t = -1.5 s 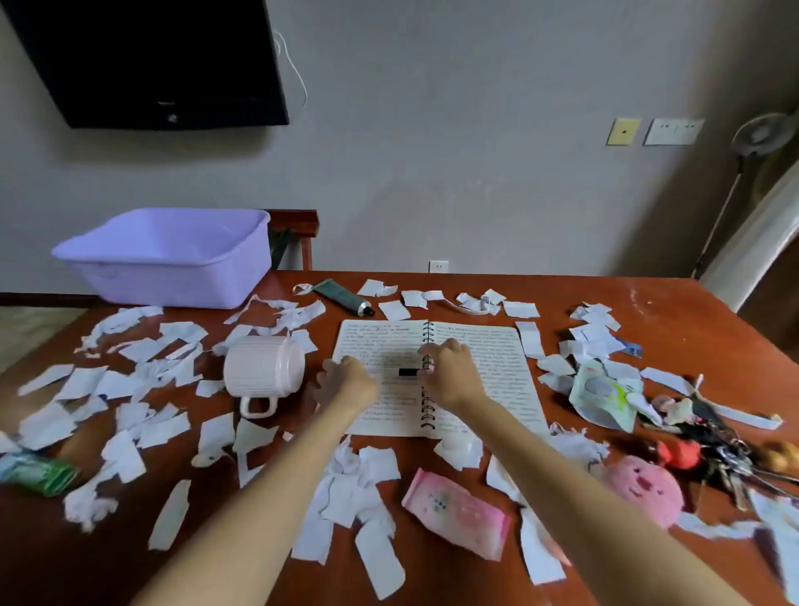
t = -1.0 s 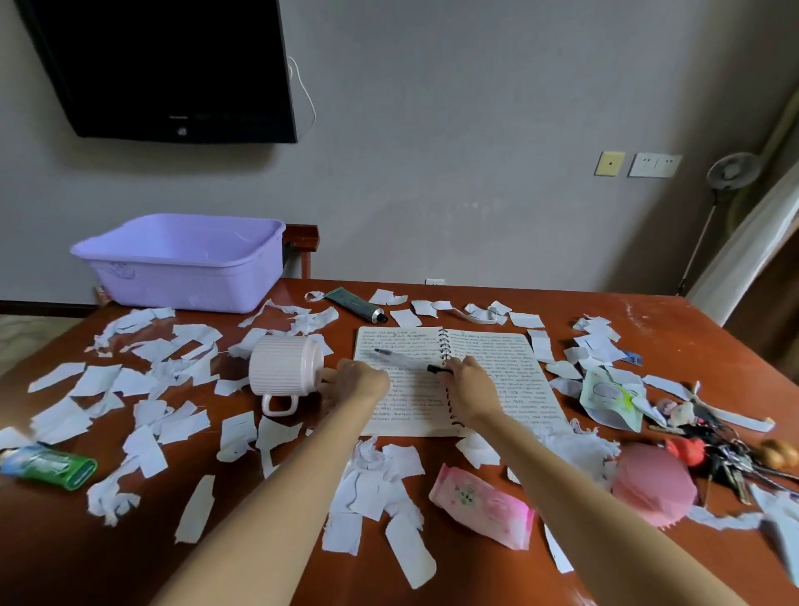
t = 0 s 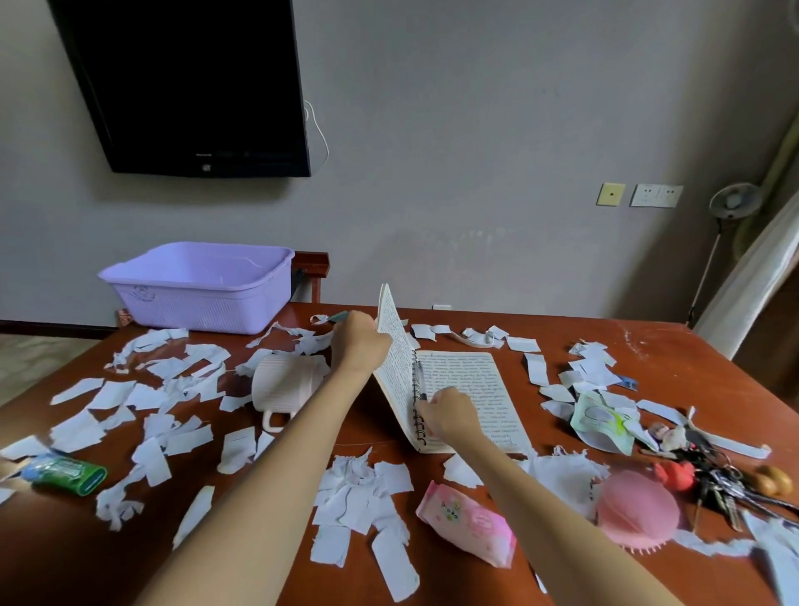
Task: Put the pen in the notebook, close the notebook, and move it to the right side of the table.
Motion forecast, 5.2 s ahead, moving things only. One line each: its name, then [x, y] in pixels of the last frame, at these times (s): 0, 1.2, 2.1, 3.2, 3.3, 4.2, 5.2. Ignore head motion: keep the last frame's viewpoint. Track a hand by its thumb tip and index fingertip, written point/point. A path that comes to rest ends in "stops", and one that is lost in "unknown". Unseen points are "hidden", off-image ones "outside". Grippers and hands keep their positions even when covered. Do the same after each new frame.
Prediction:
purple spiral notebook: [437, 390] [460, 395] [517, 378] [758, 398] [755, 400] [761, 415] outside
long curled white paper strip: [730, 444] [730, 444] [730, 444] [730, 444] [730, 444] [701, 435] [658, 412]
left hand: [376, 334]/[373, 343] [428, 392]/[423, 390] [497, 379]/[490, 379] [723, 406]/[730, 401] [727, 408]/[725, 403] [674, 425]/[679, 429] [639, 376]/[646, 394]
right hand: [421, 402]/[437, 418] [499, 408]/[497, 402] [549, 376]/[564, 385] outside outside outside [753, 390]/[745, 372]

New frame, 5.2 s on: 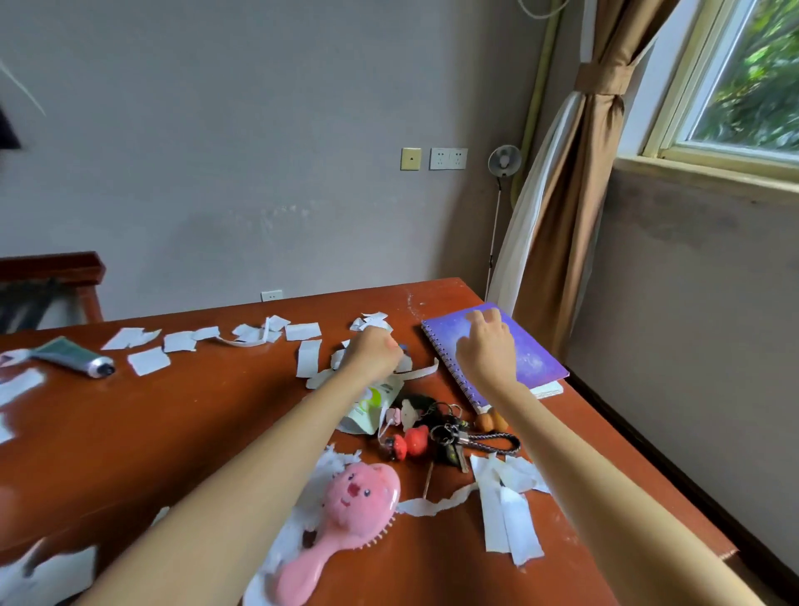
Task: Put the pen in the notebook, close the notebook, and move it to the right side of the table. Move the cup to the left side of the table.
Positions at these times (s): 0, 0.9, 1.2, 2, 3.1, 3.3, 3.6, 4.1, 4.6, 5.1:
left hand: [385, 347]/[393, 364] outside outside outside outside outside outside outside outside outside
right hand: [476, 337]/[474, 320] outside outside outside outside outside outside outside outside outside

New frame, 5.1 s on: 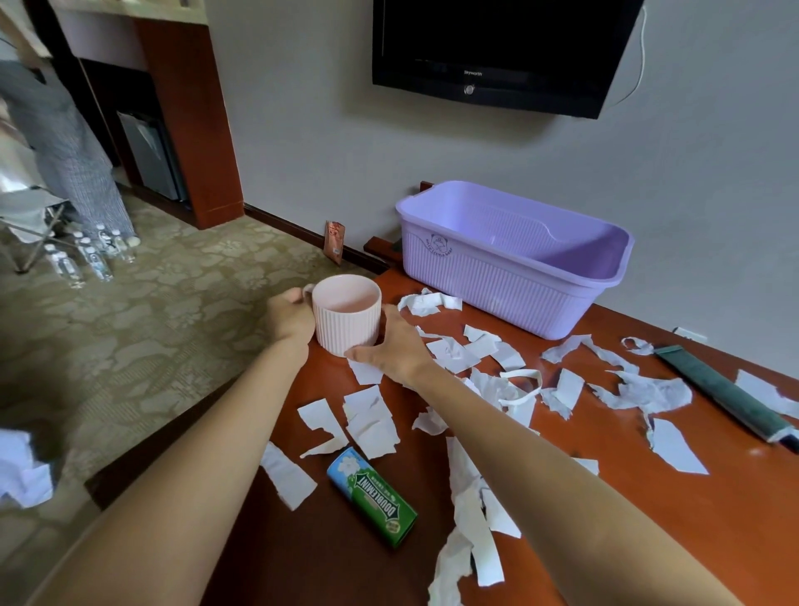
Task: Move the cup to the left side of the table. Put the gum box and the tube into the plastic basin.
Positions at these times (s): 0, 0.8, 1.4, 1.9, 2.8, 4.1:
green and blue gum box: [372, 497] [372, 497] [372, 497] [372, 497] hidden [716, 359]
dark green tube: [725, 396] [725, 396] [725, 396] [725, 396] [725, 396] [720, 380]
small white paper scrap: [366, 371] [355, 361] [386, 375] [392, 379] stops
left hand: [309, 291]/[317, 289] [297, 296]/[304, 282] [302, 305]/[305, 287] [358, 421]/[403, 425] [556, 510]/[600, 468] [712, 374]/[671, 362]
right hand: [346, 353]/[370, 310] [347, 363]/[371, 348] [385, 368]/[401, 351] [477, 435]/[471, 426] [713, 553]/[673, 534] [756, 421]/[755, 386]

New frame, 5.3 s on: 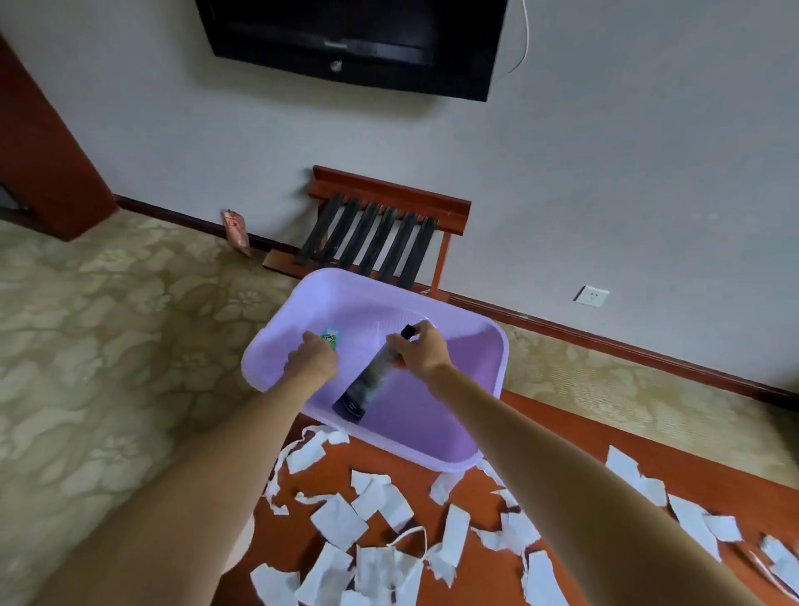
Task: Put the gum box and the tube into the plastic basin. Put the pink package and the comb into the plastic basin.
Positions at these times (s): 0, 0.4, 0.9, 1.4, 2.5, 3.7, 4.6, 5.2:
green and blue gum box: [330, 340] [323, 355] [327, 354] hidden hidden [311, 363] stops
dark green tube: [373, 375] [343, 377] [334, 368] [343, 343] stops
pink tissue package: hidden hidden hidden hidden outside outside [372, 361] [361, 392]
pink cartoon-face comb: hidden hidden hidden hidden outside outside [428, 377] [396, 387]
left hand: [322, 350]/[304, 339] [317, 363]/[304, 354] [308, 353]/[305, 352] [358, 313]/[360, 331] outside outside [381, 359]/[363, 356] [371, 373]/[357, 374]
right hand: [392, 334]/[404, 337] [363, 354]/[370, 346] [339, 367]/[345, 361] [424, 353]/[411, 353] outside outside [439, 350]/[441, 336] [398, 396]/[416, 357]

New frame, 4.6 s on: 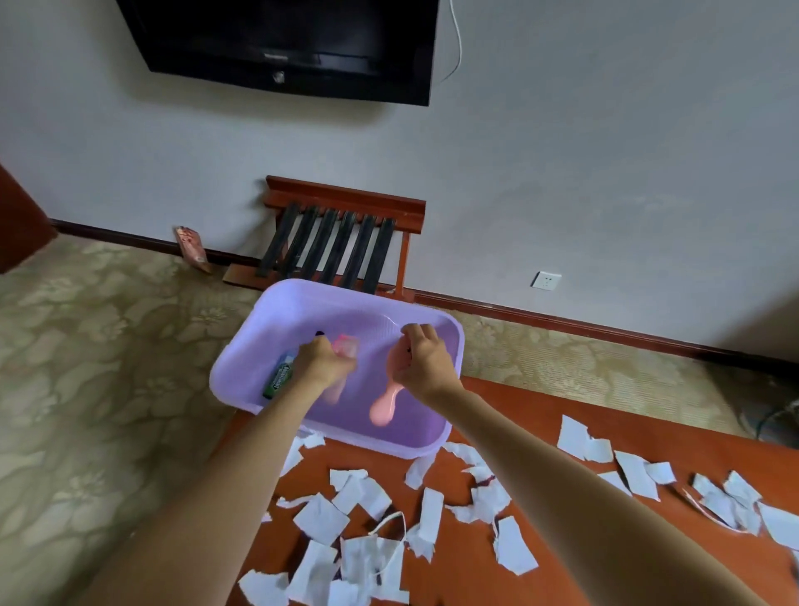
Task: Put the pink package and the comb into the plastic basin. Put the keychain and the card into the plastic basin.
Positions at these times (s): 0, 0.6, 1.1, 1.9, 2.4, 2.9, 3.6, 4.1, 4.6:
pink tissue package: [341, 365] [334, 398] [325, 404] [339, 398] stops
pink cartoon-face comb: [395, 375] [367, 387] [351, 386] [362, 381] stops
left hand: [350, 362]/[332, 362] [342, 377]/[328, 380] [320, 375]/[316, 360] [481, 390]/[495, 396] outside outside outside outside outside
right hand: [403, 347]/[404, 334] [370, 396]/[385, 356] [369, 390]/[364, 350] [584, 427]/[569, 408] outside outside outside outside outside

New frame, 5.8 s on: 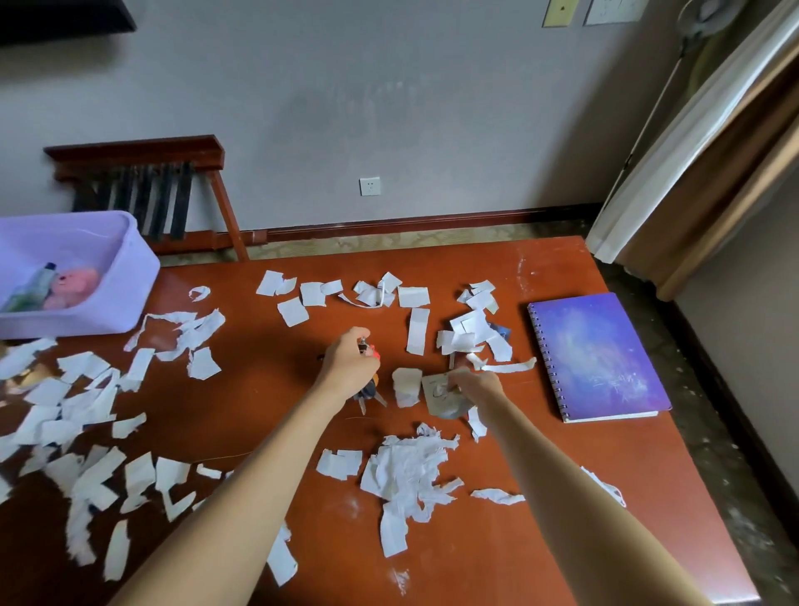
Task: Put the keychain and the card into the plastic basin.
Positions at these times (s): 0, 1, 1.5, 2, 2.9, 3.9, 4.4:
keychain with keys and red charm: [366, 375] [160, 293] [43, 244] [30, 248] [55, 256] [60, 257] [82, 255]
green and white card packet: [446, 395] [203, 300] [78, 238] [89, 262] [108, 305] stops
left hand: [370, 352]/[367, 324] [80, 276]/[107, 250] outside outside outside outside [31, 255]/[30, 242]
right hand: [448, 377]/[458, 379] [197, 287]/[207, 281] [64, 224]/[89, 223] [74, 261]/[99, 256] [89, 261]/[99, 252] [57, 247]/[49, 235] [90, 271]/[97, 274]

